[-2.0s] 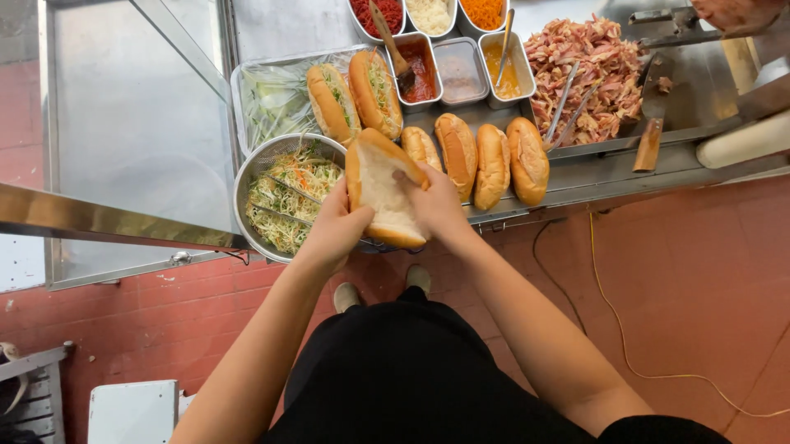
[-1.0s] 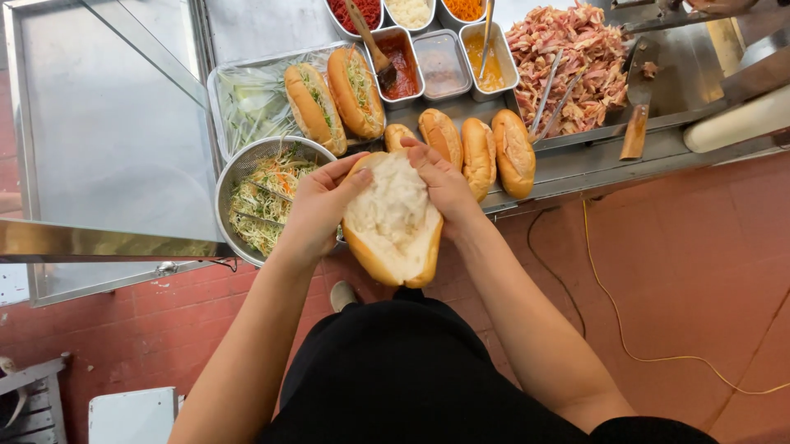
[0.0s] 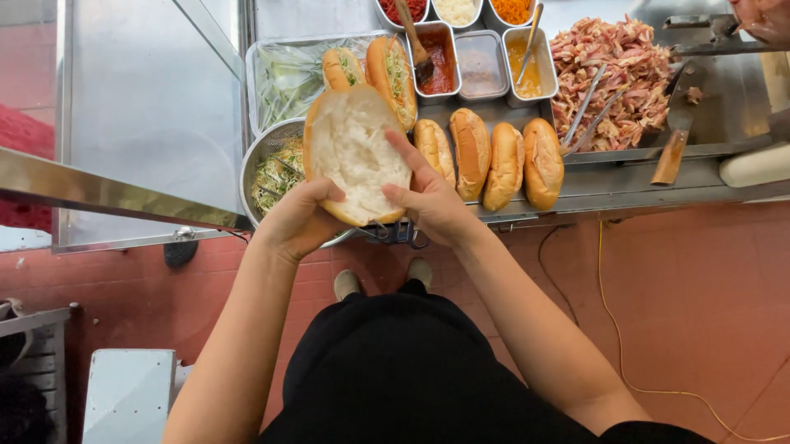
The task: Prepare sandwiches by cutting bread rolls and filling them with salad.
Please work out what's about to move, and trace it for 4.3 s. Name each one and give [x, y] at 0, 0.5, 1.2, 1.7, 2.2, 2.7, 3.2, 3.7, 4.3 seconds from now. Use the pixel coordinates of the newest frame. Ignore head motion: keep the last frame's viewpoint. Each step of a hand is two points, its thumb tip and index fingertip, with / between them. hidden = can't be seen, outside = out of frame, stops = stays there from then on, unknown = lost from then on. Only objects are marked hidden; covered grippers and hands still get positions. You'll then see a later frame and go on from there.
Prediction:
split bread roll: [358, 155] [261, 141] [264, 135] [249, 134] [243, 147] [244, 149] [242, 150] [255, 159] [244, 162]
metal salad tongs: [319, 203] [326, 208] [355, 199] [340, 197] [335, 200] [349, 205] [344, 209] [338, 206] [343, 217]
left hand: [346, 193]/[353, 159] [239, 146]/[247, 132] [242, 149]/[256, 131] [229, 147]/[243, 130] [223, 161]/[236, 145] [225, 160]/[239, 145] [225, 162]/[235, 147] [253, 166]/[219, 140] [255, 173]/[205, 130]
right hand: [387, 186]/[394, 133] [345, 230]/[347, 192] [375, 230]/[384, 203] [368, 236]/[364, 202] [344, 231]/[360, 205] [371, 234]/[366, 204] [372, 241]/[366, 203] [343, 230]/[352, 199] [361, 237]/[351, 206]

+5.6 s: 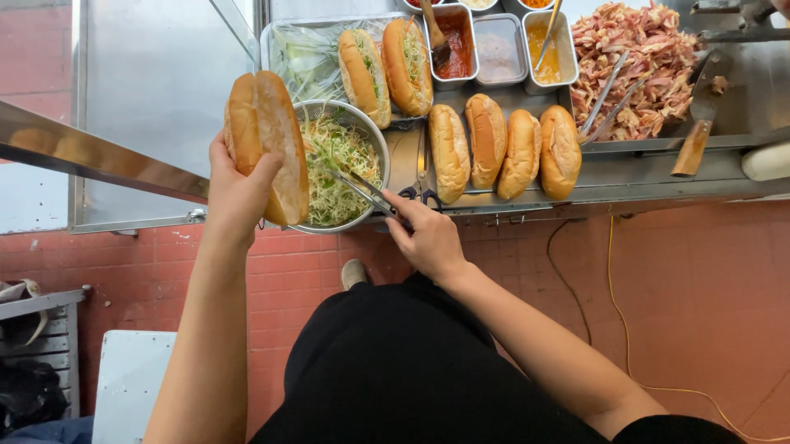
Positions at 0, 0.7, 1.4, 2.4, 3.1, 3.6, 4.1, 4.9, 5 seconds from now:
split bread roll: [267, 147] [273, 155] [276, 165] [311, 160] [322, 155] [314, 149] [317, 154] [296, 157] [291, 159]
metal salad tongs: [373, 197] [363, 177] [357, 172] [331, 143] [367, 203] [353, 187] [361, 200] [389, 186] [383, 199]
portion of shredded salad: hidden hidden [312, 132] [271, 74] [320, 145] [310, 139] [315, 141] [299, 149] [292, 149]
left hand: [277, 153]/[234, 126] [277, 158]/[241, 137] [287, 171]/[231, 151] [296, 160]/[304, 146] [307, 167]/[312, 147] [294, 167]/[307, 144] [295, 164]/[308, 148] [279, 156]/[270, 143] [273, 157]/[265, 146]
right hand: [389, 223]/[383, 192] [386, 213]/[383, 181] [383, 208]/[383, 175] [368, 206]/[372, 159] [391, 237]/[383, 197] [387, 232]/[381, 190] [392, 239]/[388, 195] [409, 221]/[412, 187] [405, 228]/[406, 194]

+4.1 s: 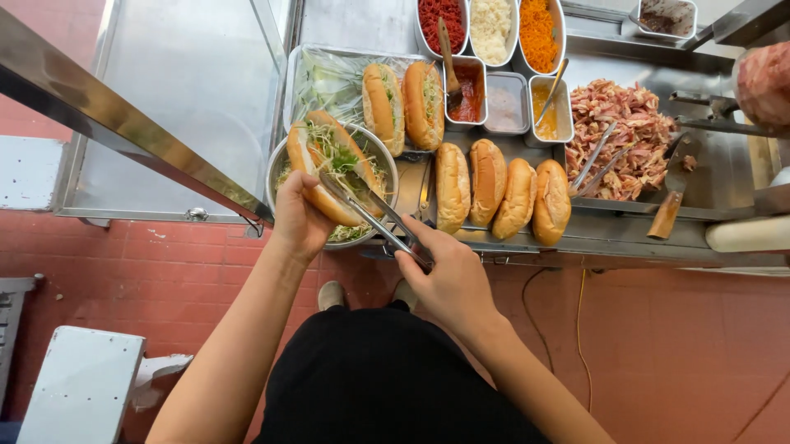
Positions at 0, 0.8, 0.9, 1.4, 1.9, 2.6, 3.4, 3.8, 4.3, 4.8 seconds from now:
split bread roll: [334, 168] [311, 168] [306, 169] [303, 169] [301, 176] [337, 166] [339, 156] [337, 159] [307, 151] [318, 163]
metal salad tongs: [377, 216] [399, 207] [392, 218] [400, 199] [402, 195] [379, 182] [372, 193] [371, 191] [397, 234] [368, 208]
portion of shredded salad: [334, 155] [315, 161] [309, 160] [307, 160] [306, 166] [336, 158] [333, 150] [333, 152] [309, 140] [322, 148]
left hand: [315, 174]/[325, 161] [297, 164]/[287, 151] [290, 165]/[281, 154] [291, 164]/[272, 151] [297, 169]/[269, 154] [327, 183]/[304, 147] [290, 149]/[326, 134] [288, 152]/[326, 148] [259, 136]/[296, 130] [284, 150]/[289, 140]
right hand: [401, 257]/[403, 215] [415, 243]/[421, 211] [409, 249]/[413, 217] [415, 235]/[416, 209] [418, 230]/[420, 206] [398, 225]/[398, 192] [387, 238]/[387, 206] [388, 242]/[388, 204] [412, 251]/[410, 233] [384, 256]/[387, 219]

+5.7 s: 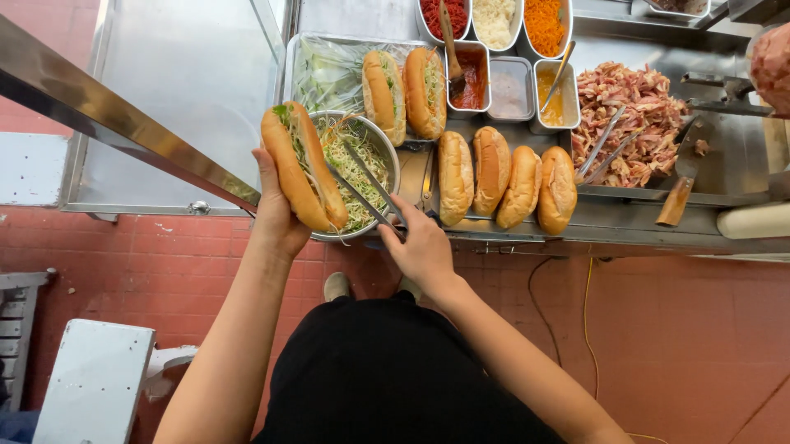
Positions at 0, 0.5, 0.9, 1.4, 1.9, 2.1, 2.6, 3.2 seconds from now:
split bread roll: [304, 168] [325, 185] [401, 114] [407, 84] stops
portion of shredded salad: [305, 162] [340, 171] hidden hidden hidden hidden hidden hidden
pale golden bread roll: [454, 178] [454, 178] [454, 178] [454, 178] [454, 178] [461, 181] [373, 211] [350, 180]
left hand: [245, 142]/[300, 147] [302, 164]/[320, 165] [320, 157]/[321, 155] [310, 204]/[312, 189] [348, 196]/[351, 183] [355, 198]/[360, 186] [367, 201]/[378, 204] [333, 160]/[358, 170]
right hand: [381, 231]/[390, 198] [352, 206]/[354, 186] [394, 144]/[408, 134] [422, 123]/[439, 120] [439, 208]/[472, 182] [452, 203]/[476, 193] [429, 197]/[428, 164] [416, 233]/[432, 210]

